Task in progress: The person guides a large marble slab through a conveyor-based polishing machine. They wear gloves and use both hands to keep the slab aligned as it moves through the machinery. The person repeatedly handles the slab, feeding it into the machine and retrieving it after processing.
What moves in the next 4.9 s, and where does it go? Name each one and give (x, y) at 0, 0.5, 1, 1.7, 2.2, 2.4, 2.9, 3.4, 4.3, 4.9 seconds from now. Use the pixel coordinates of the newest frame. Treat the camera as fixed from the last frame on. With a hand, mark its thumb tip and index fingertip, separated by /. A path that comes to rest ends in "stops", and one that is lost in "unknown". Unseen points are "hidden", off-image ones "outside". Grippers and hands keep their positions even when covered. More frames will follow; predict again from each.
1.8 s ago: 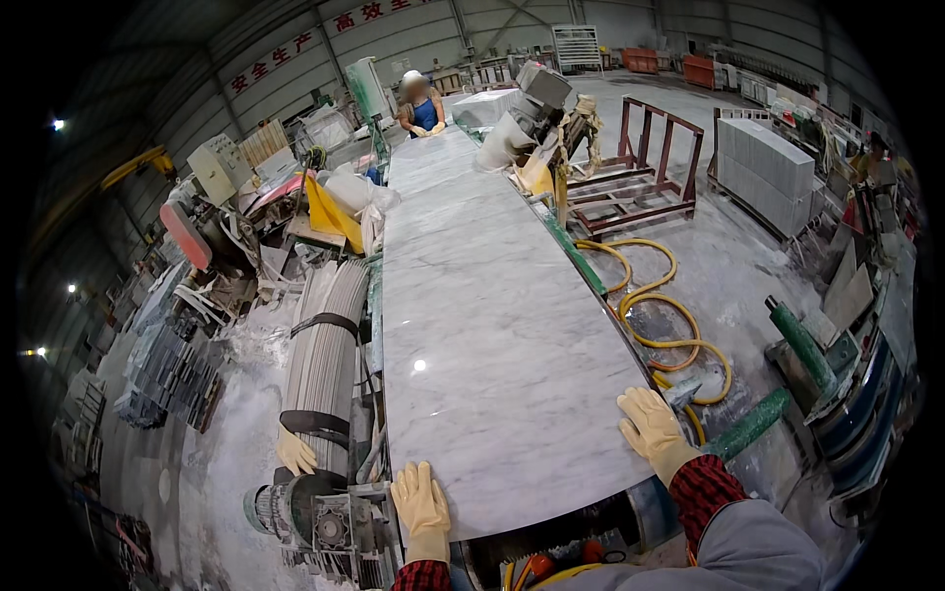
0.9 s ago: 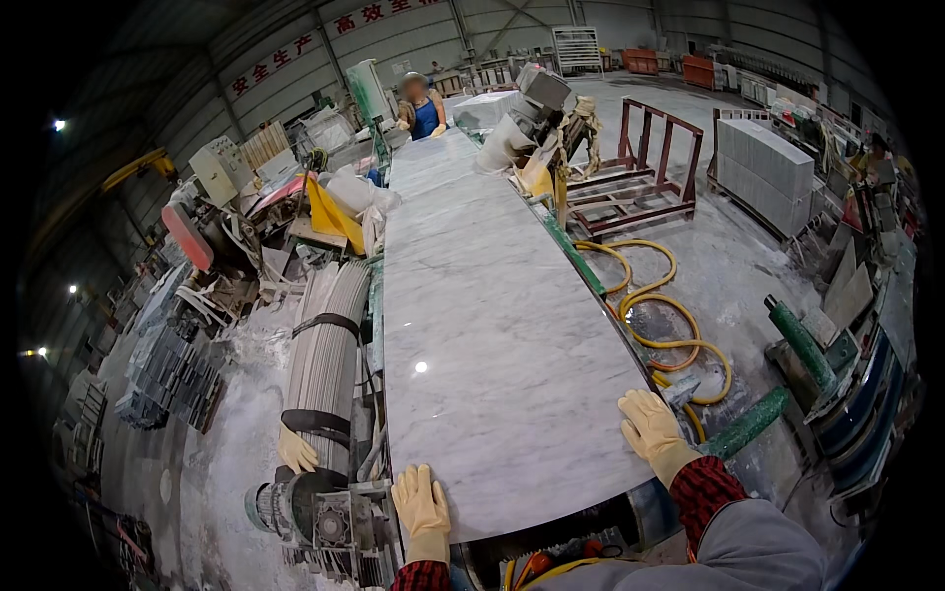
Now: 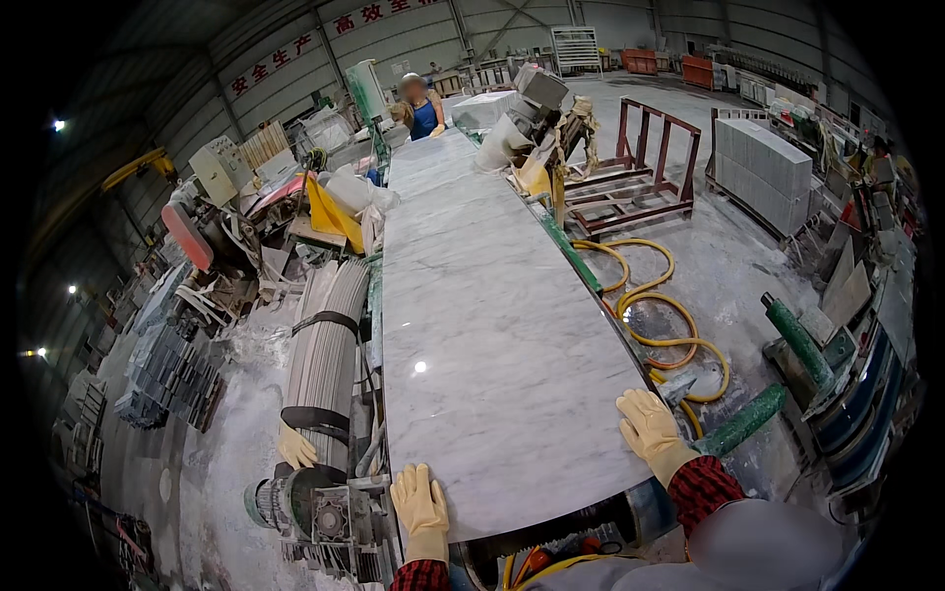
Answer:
white marble tile: (520, 442) (521, 445) (522, 447) (521, 454) (525, 455) (529, 459) (533, 460) (538, 471) (544, 473) (563, 502)
left hand: (436, 484)/(423, 467) (436, 487)/(422, 469) (436, 488)/(423, 472) (436, 488)/(423, 475) (436, 489)/(423, 475) (436, 490)/(424, 476) (436, 506)/(420, 489) (431, 543)/(416, 526) (450, 544)/(434, 520) (435, 510)/(422, 485)
right hand: (625, 424)/(623, 404) (627, 425)/(624, 406) (628, 424)/(630, 400) (646, 455)/(650, 432) (661, 480)/(665, 460) (662, 483)/(666, 461) (665, 486)/(669, 464) (623, 536)/(618, 519) (588, 511)/(567, 525) (592, 552)/(582, 570)

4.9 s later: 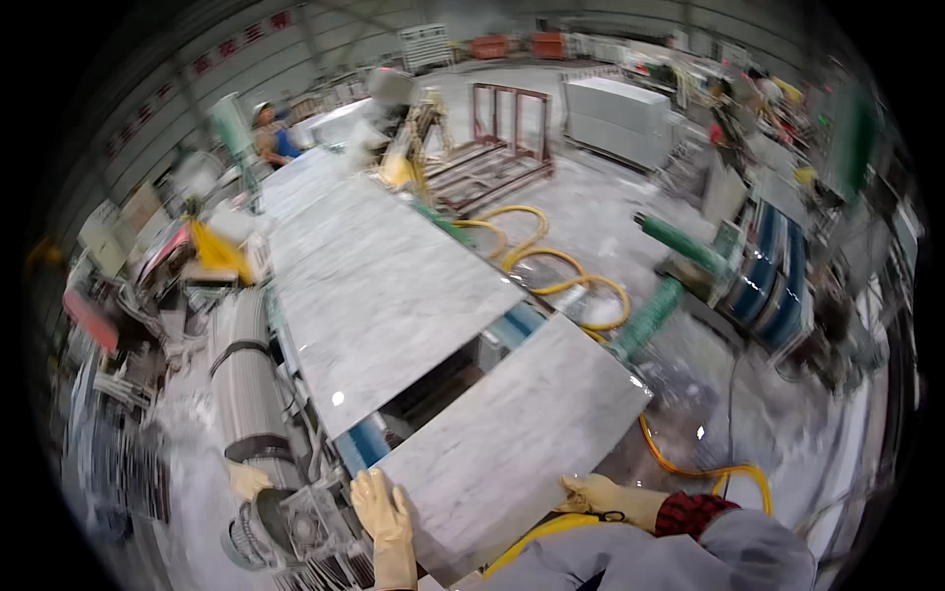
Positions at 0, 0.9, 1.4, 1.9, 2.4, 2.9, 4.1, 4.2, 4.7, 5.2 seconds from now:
white marble tile: (509, 440) (559, 408) (708, 267) (770, 320) (765, 312) (777, 273) (787, 229) (788, 227) stops
left hand: (396, 492)/(374, 471) (436, 430)/(414, 429) (583, 300)/(568, 324) (702, 320)/(688, 338) (712, 310)/(700, 323) (698, 334)/(688, 346) (730, 280)/(733, 293) (732, 277)/(736, 288) (737, 262)/(740, 272) (746, 257)/(748, 268)
right hand: (559, 477)/(561, 500) (554, 483)/(545, 478) (708, 311)/(696, 312) (769, 343)/(765, 348) (768, 352)/(767, 358) (756, 405)/(749, 417) (776, 322)/(764, 325) (779, 316)/(768, 318) (782, 299)/(772, 302) (786, 292)/(776, 297)

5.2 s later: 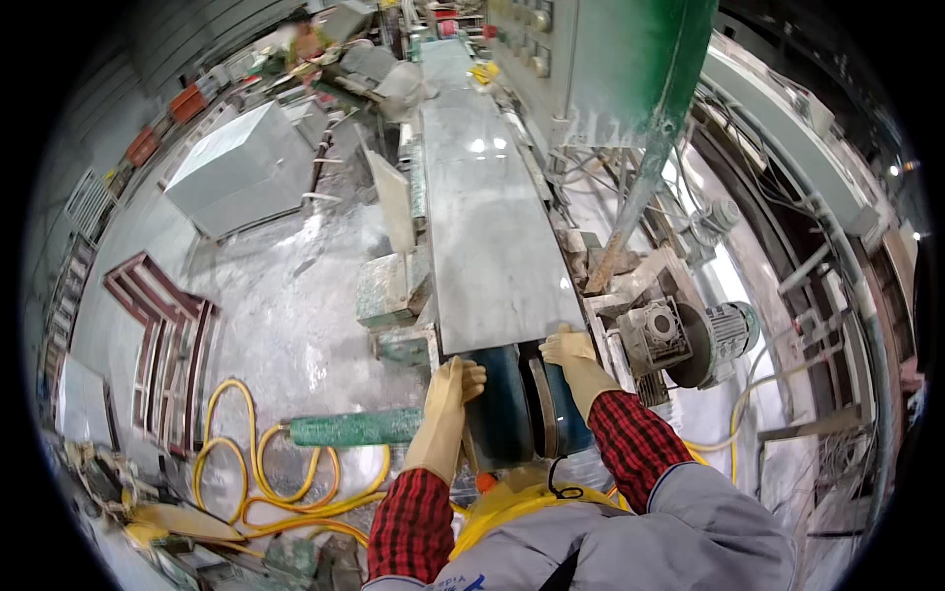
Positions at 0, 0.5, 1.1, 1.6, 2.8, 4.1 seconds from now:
left hand: (458, 359)/(473, 366) outside outside outside outside outside
right hand: (556, 321)/(544, 340) (449, 459)/(457, 480) outside outside outside outside

